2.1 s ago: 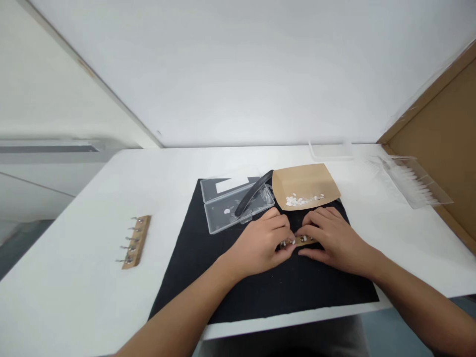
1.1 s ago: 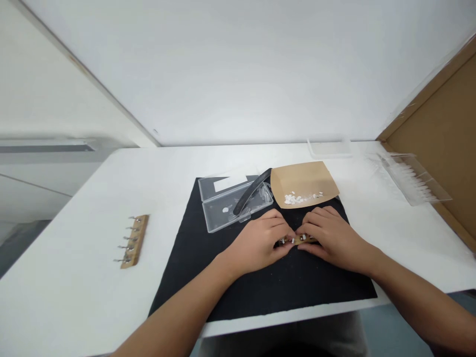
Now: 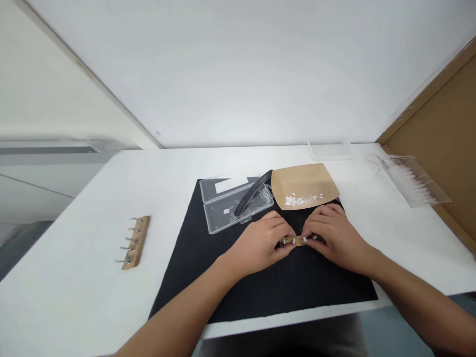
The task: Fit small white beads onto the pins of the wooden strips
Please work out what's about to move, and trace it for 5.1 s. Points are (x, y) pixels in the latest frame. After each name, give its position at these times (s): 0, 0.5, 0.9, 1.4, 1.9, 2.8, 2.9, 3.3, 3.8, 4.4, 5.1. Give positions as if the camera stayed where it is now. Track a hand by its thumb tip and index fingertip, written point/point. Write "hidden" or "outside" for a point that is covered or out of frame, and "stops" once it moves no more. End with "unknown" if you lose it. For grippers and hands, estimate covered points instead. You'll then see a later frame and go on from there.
left hand: (294, 243)/(294, 241) (299, 243)/(302, 234) (299, 250)/(310, 250) (301, 250)/(306, 251) (298, 237)/(301, 237) (297, 238)/(302, 238) (295, 238)/(301, 238) (291, 239)/(297, 240) (293, 243)/(291, 245) (299, 242)/(294, 243) (301, 241)/(301, 239)
right hand: (303, 239)/(307, 240) (309, 235)/(304, 237) (307, 243)/(303, 249) (303, 245)/(304, 246) (305, 242)/(302, 239) (306, 233)/(305, 237) (306, 234)/(304, 238) (303, 235)/(302, 244) (300, 236)/(300, 250) (301, 236)/(301, 251) (303, 234)/(301, 244)

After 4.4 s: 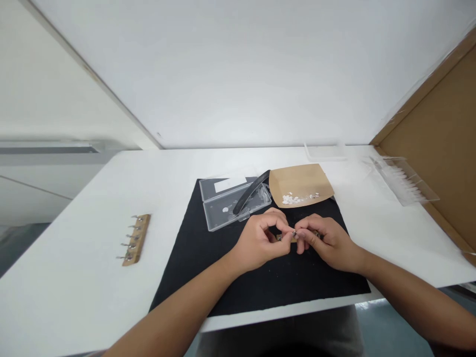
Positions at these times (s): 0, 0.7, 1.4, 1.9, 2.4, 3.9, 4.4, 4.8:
left hand: (294, 237)/(290, 238) (297, 236)/(297, 234) (293, 238)/(295, 238) (293, 235)/(296, 235) (297, 234)/(299, 229) (293, 231)/(297, 229) (291, 232)/(297, 232) (291, 232)/(297, 234)
right hand: (297, 231)/(297, 246) (298, 229)/(297, 239) (297, 233)/(296, 237) (298, 231)/(297, 235) (302, 230)/(300, 231) (296, 239)/(303, 246) stops

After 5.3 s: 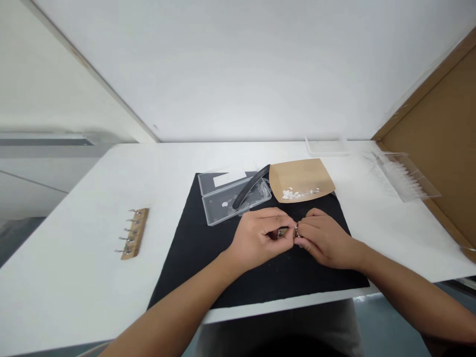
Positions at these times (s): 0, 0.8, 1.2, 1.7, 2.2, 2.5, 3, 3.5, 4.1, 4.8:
wooden strip with metal pins: (289, 233) (289, 233) (289, 233) (289, 233) (289, 233) (289, 233) (289, 233) (299, 233) (301, 232) (296, 233)
metal pin with white tip: (296, 230) (299, 228) (299, 228) (298, 230) (301, 230) (301, 230) (300, 230) (300, 223) (316, 212) (299, 232)
left hand: (292, 227)/(297, 232) (294, 230)/(300, 230) (297, 229)/(299, 230) (294, 230)/(298, 232) (297, 228)/(298, 232) (296, 230)/(298, 232) (295, 236)/(296, 237) (287, 227)/(293, 226) (295, 239)/(292, 232) (294, 237)/(289, 233)
right hand: (295, 241)/(303, 246) (301, 238)/(308, 252) (299, 238)/(307, 246) (297, 241)/(306, 247) (302, 237)/(306, 250) (302, 237)/(306, 249) (299, 234)/(298, 234) (305, 225)/(298, 222) (312, 211)/(308, 210) (297, 233)/(302, 234)

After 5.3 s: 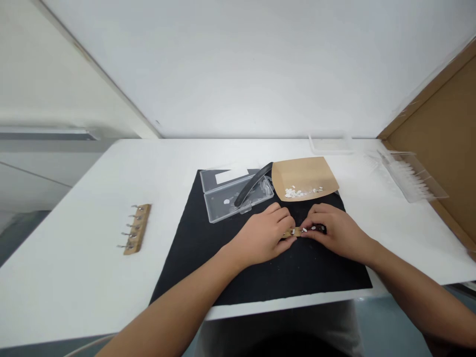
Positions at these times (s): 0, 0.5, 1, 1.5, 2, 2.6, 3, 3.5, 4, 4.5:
metal pin with white tip: (313, 228) (313, 228) (314, 228) (314, 222) (312, 224) (308, 236) (308, 239) (308, 243) (310, 238) (307, 233)
left hand: (296, 236)/(290, 233) (295, 233)/(295, 227) (291, 226)/(294, 229) (296, 237)/(296, 227) (301, 238)/(302, 224) (301, 239)/(310, 234) (307, 249)/(314, 246) (304, 239)/(305, 241) (303, 236)/(305, 234) (304, 237)/(308, 232)
right hand: (304, 233)/(303, 232) (306, 233)/(304, 229) (311, 229)/(315, 228) (313, 220)/(316, 223) (309, 225)/(310, 225) (307, 242)/(313, 246) (304, 246)/(306, 247) (305, 252)/(308, 245) (310, 243)/(311, 244) (312, 230)/(317, 248)

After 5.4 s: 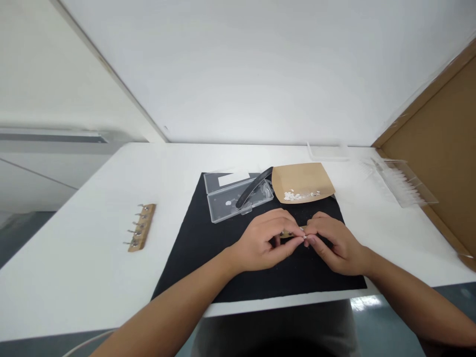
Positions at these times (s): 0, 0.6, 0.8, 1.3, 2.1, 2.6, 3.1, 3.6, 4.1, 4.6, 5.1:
metal pin with white tip: (306, 237) (301, 230) (301, 228) (300, 228) (299, 230) (300, 230) (302, 230) (304, 237) (302, 246) (298, 246) (303, 233)
left hand: (301, 242)/(306, 239) (298, 233)/(303, 233) (298, 229)/(303, 230) (296, 229)/(299, 232) (295, 231)/(298, 236) (297, 231)/(297, 237) (299, 235)/(301, 232) (303, 240)/(303, 242) (304, 243)/(302, 249) (295, 222)/(294, 226) (287, 194)/(288, 197)
right hand: (308, 240)/(306, 248) (304, 233)/(304, 243) (303, 229)/(304, 240) (301, 230)/(302, 240) (301, 231)/(301, 242) (302, 231)/(302, 243) (303, 230)/(300, 241) (304, 235)/(297, 242) (305, 242)/(301, 245) (301, 242)/(297, 244) (304, 230)/(302, 233)

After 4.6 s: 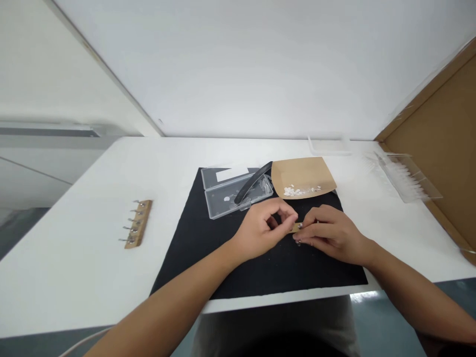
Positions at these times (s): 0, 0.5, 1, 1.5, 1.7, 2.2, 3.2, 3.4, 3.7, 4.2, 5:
metal pin with white tip: (298, 242) (303, 229) (309, 215) (312, 224) (311, 225) (311, 224) (312, 224) (312, 225) (319, 221) (314, 209) (306, 219)
left hand: (295, 217)/(294, 222) (287, 189)/(288, 192) (293, 201)/(290, 198) (303, 243)/(297, 222) (300, 240)/(295, 225) (297, 234)/(294, 227) (297, 234)/(295, 227) (297, 234)/(294, 228) (297, 234)/(295, 228) (305, 238)/(299, 219) (306, 225)/(309, 218)
right hand: (302, 239)/(297, 241) (304, 226)/(302, 229) (307, 216)/(308, 215) (309, 224)/(310, 226) (311, 225)/(311, 227) (312, 225)/(312, 226) (313, 226)/(311, 225) (316, 225)/(313, 225) (319, 223)/(316, 219) (314, 212)/(321, 206) (309, 224)/(312, 220)

